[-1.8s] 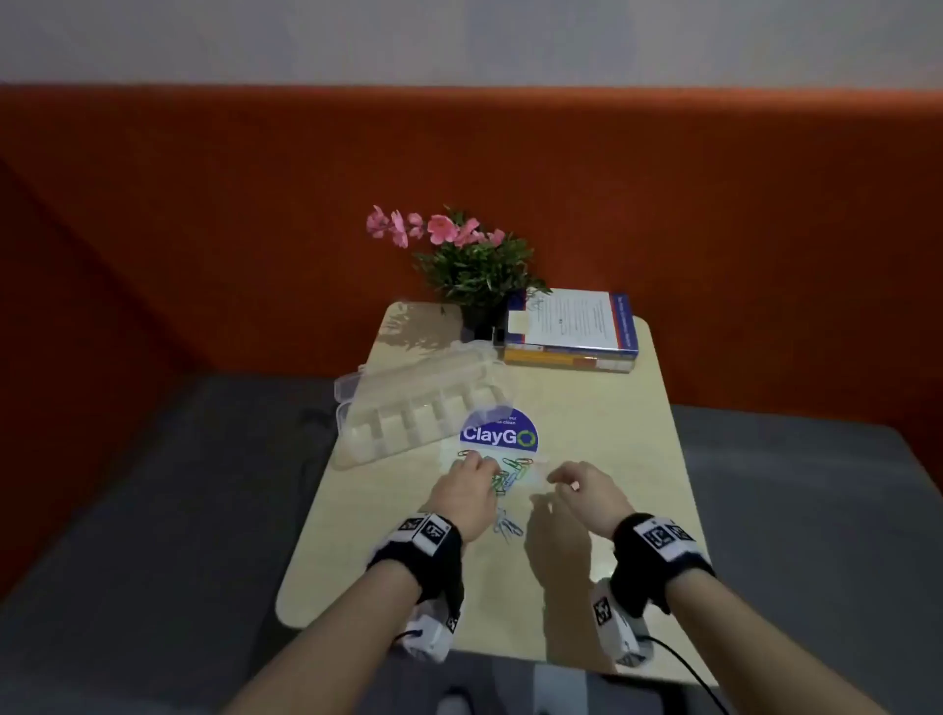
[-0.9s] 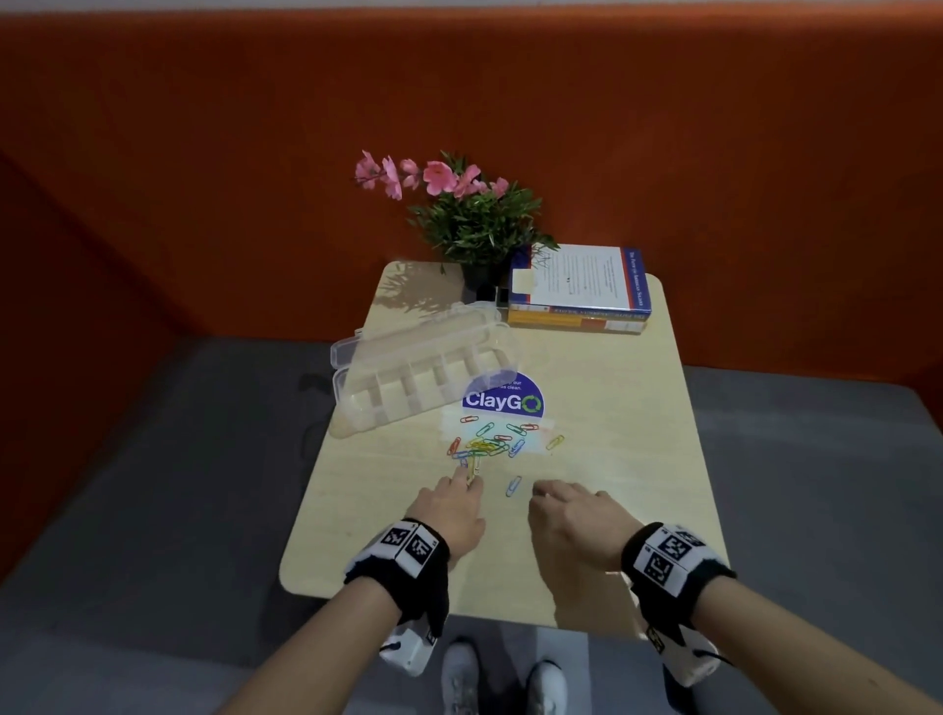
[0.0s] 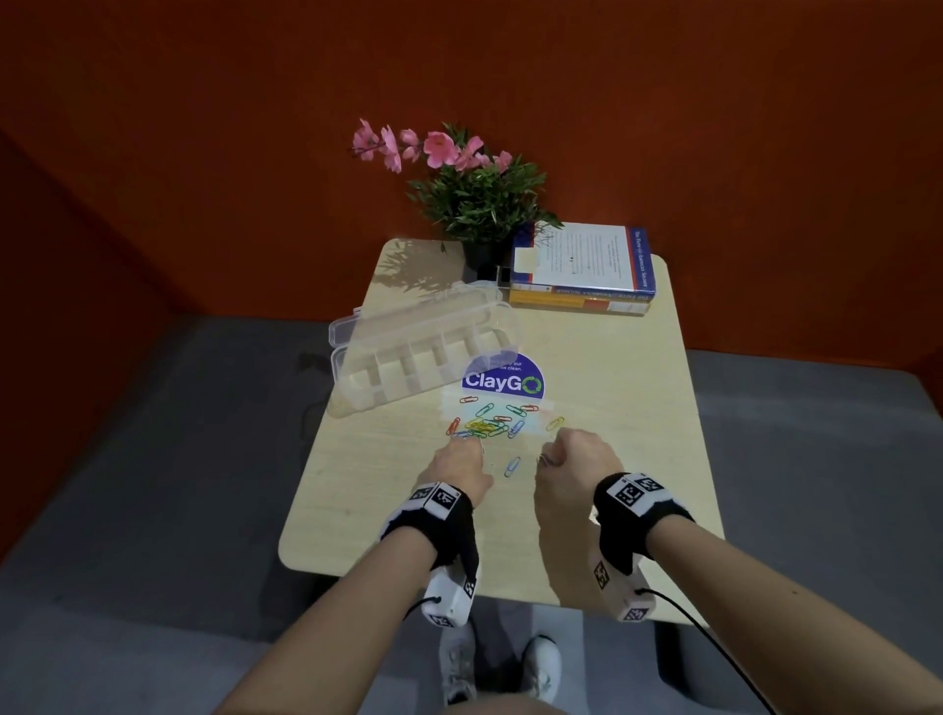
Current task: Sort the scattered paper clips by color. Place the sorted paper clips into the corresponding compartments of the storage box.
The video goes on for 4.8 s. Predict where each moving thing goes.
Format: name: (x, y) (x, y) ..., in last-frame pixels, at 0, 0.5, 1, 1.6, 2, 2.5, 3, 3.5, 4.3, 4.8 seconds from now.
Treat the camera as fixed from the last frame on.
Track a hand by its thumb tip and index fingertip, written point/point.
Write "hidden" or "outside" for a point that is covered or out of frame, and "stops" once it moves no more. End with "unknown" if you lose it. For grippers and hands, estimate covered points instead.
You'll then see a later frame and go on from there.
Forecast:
bunch of white paper clips: hidden hidden hidden hidden (553, 444) (567, 457) (565, 445) (566, 452) (528, 450) (413, 355)
left hand: (486, 474)/(478, 464) (472, 467)/(488, 461) (452, 432)/(459, 445) (490, 443)/(473, 438) (476, 442)/(475, 441) (480, 447)/(479, 443) (454, 400)/(447, 415) (468, 410)/(465, 428) (348, 355)/(365, 364) (338, 348)/(339, 355)
right hand: (547, 462)/(557, 461) (544, 455)/(551, 461) (537, 418)/(535, 422) (533, 432)/(542, 427) (560, 449)/(565, 449) (566, 455)/(572, 457) (563, 460)/(554, 436) (574, 454)/(564, 445) (527, 444)/(517, 450) (416, 347)/(398, 348)

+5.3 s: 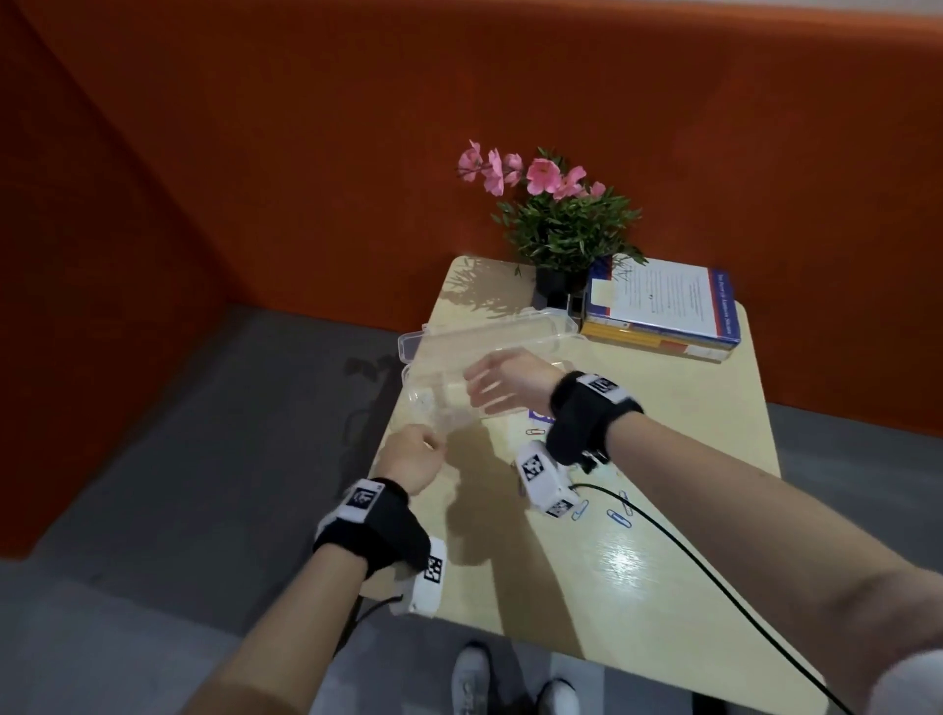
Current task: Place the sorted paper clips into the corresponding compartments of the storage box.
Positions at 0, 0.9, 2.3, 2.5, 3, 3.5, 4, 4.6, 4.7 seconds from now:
bunch of yellow paper clips: (566, 471) (566, 471) (566, 471) (566, 471) (566, 471) (565, 491) (546, 488) (466, 382) (465, 380)
left hand: (443, 447)/(448, 457) (525, 468)/(527, 464) (567, 460)/(570, 445) (573, 454)/(575, 440) (531, 456)/(551, 461) (562, 497)/(559, 480) (546, 482)/(534, 477) (469, 368)/(479, 379) (472, 369)/(472, 372)
right hand: (488, 379)/(468, 382) (569, 467)/(571, 468) (629, 476)/(628, 482) (629, 479)/(628, 486) (617, 492)/(617, 480) (587, 542)/(587, 534) (583, 528)/(587, 517) (585, 484)/(594, 492) (579, 456)/(593, 463)

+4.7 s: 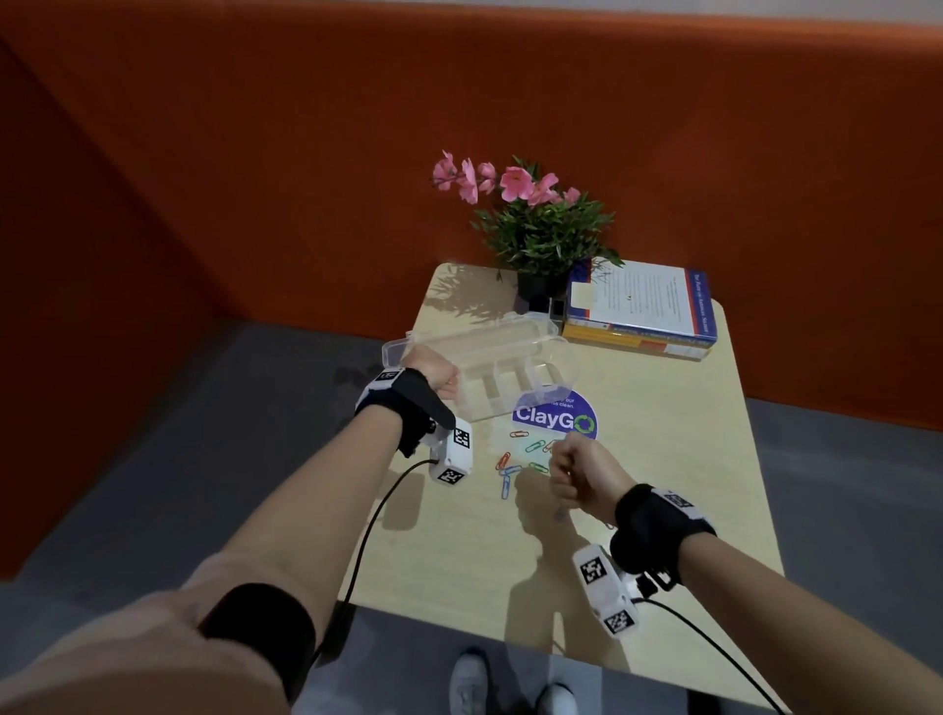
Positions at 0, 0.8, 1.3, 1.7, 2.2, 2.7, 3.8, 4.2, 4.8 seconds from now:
bunch of red paper clips: (542, 444) (542, 444) (542, 444) (559, 436) (582, 425) (586, 441) (603, 444) (582, 443) (580, 423)
left hand: (455, 373)/(455, 377) (433, 446)/(445, 446) (507, 450)/(501, 449) (489, 455)/(495, 456) (511, 431)/(520, 441) (550, 443)/(546, 433) (560, 423)/(548, 431) (477, 358)/(486, 367) (479, 363)/(484, 364)
right hand: (559, 456)/(572, 462) (464, 363)/(455, 363) (560, 436)/(558, 439) (526, 436)/(524, 421) (595, 422)/(586, 415) (589, 453)/(586, 446) (602, 436)/(619, 442) (589, 434)/(581, 430) (579, 416)/(562, 413)

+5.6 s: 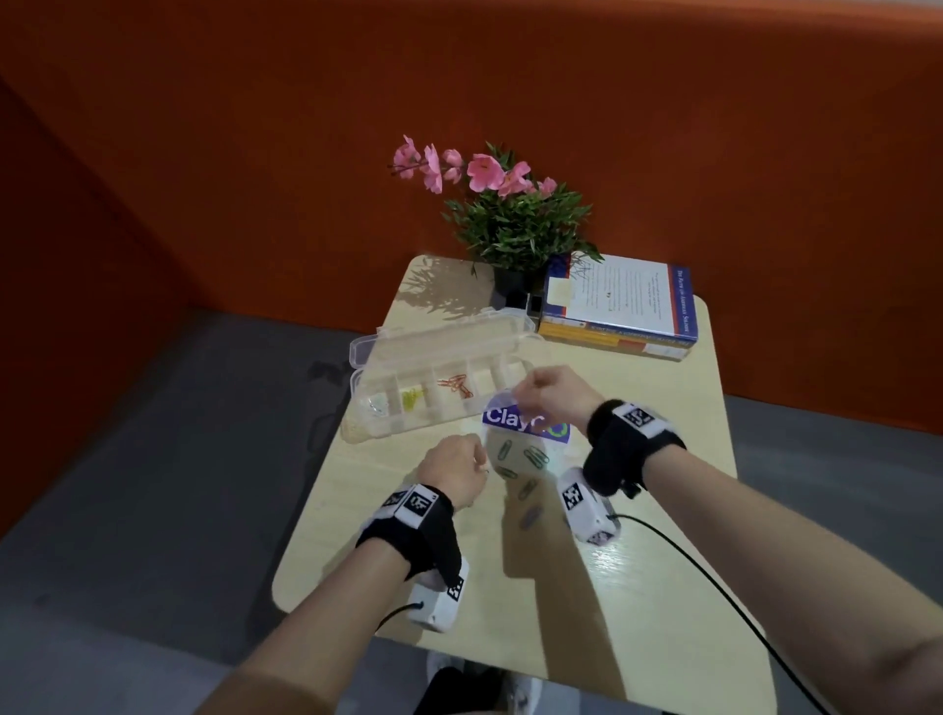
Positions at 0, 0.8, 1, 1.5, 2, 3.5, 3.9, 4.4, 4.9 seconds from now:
bunch of green paper clips: (526, 458) (526, 449) (527, 445) (481, 431) (478, 395) (489, 381) stops
bunch of blue paper clips: (574, 522) (574, 522) (574, 522) (574, 522) (574, 522) hidden (574, 517) (574, 501) (575, 494)
small bunch of blue paper clips: (476, 485) (476, 485) (476, 485) (476, 485) (476, 485) (476, 485) (485, 485) (491, 464) (503, 471)
left hand: (476, 466)/(482, 461) (506, 453)/(516, 451) (505, 450)/(516, 446) (472, 427)/(493, 439) (482, 398)/(490, 400) (450, 501)/(463, 464) (483, 481)/(488, 472) (473, 469)/(489, 462) (491, 464)/(506, 479)
right hand: (524, 394)/(516, 400) (539, 453)/(538, 439) (538, 457)/(539, 440) (531, 485)/(526, 480) (528, 498)/(533, 490) (540, 405)/(522, 407) (571, 527)/(567, 530) (577, 514)/(570, 497) (587, 493)/(588, 495)

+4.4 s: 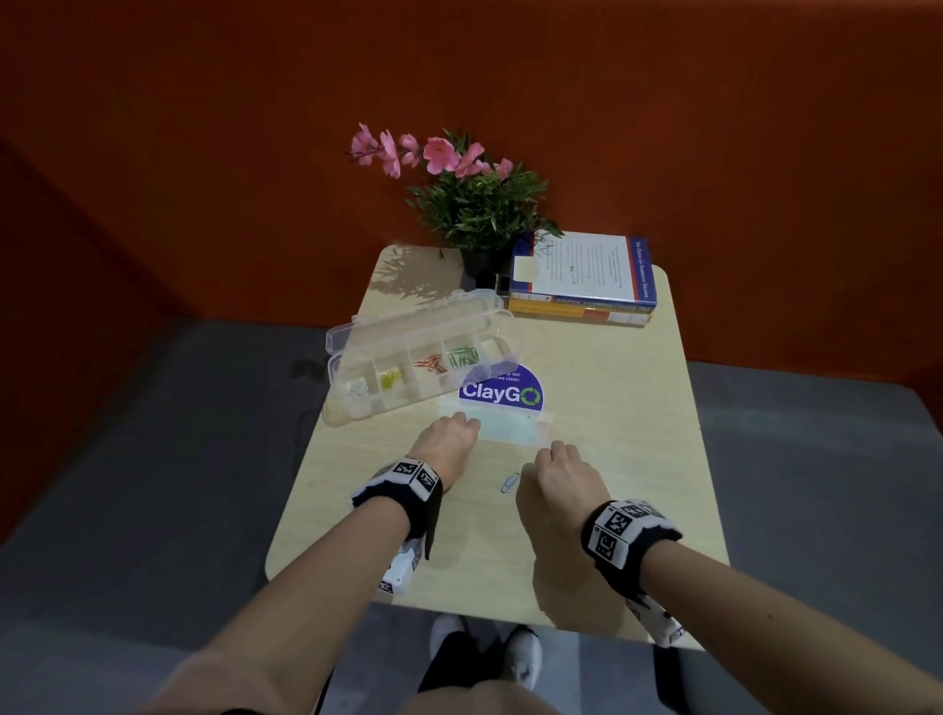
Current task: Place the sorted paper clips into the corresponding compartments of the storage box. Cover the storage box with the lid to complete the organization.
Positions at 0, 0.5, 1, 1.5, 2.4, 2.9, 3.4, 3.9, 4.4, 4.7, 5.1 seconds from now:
clear plastic storage box with hinged lid: (421, 355) (421, 355) (421, 355) (421, 355) (421, 355) (421, 355) (423, 353) (428, 354) (445, 351) (450, 350) (455, 359)
bunch of yellow paper clips: (389, 379) (389, 379) (389, 379) (389, 379) (389, 379) (388, 379) (388, 378) (394, 379) (415, 379) (421, 378) (410, 377)
bunch of red paper clips: (430, 363) (430, 363) (430, 363) (430, 363) hidden hidden (431, 363) (439, 366) (456, 367) (459, 370) hidden
bunch of green paper clips: (463, 357) (463, 357) (463, 357) (463, 357) hidden hidden (463, 355) (473, 359) (486, 359) (494, 363) hidden
bunch of blue paper clips: (548, 460) (549, 453) (541, 446) (538, 435) (594, 394) (531, 331) (494, 347) (502, 351) (517, 352) (522, 354) hidden
small bunch of blue paper clips: (467, 432) (477, 435) (501, 462) (497, 453) (500, 323) (494, 345) (494, 346) (501, 351) (517, 352) (521, 354) hidden
left hand: (452, 440)/(467, 433) (468, 432)/(483, 445) (506, 476)/(498, 466) (500, 464)/(489, 463) (501, 327)/(501, 340) (470, 322)/(479, 325) (328, 335)/(323, 347) (331, 333)/(349, 346) (334, 337)/(356, 341) (361, 334)/(363, 332) (358, 341)/(364, 331)
right hand: (552, 472)/(545, 459) (560, 452)/(562, 455) (550, 448)/(546, 443) (542, 456)/(537, 448) (586, 383)/(577, 382) (529, 322)/(520, 320) (499, 281)/(498, 290) (500, 251)/(504, 283) (555, 266)/(533, 289) (536, 298)/(539, 290) (553, 322)/(547, 316)

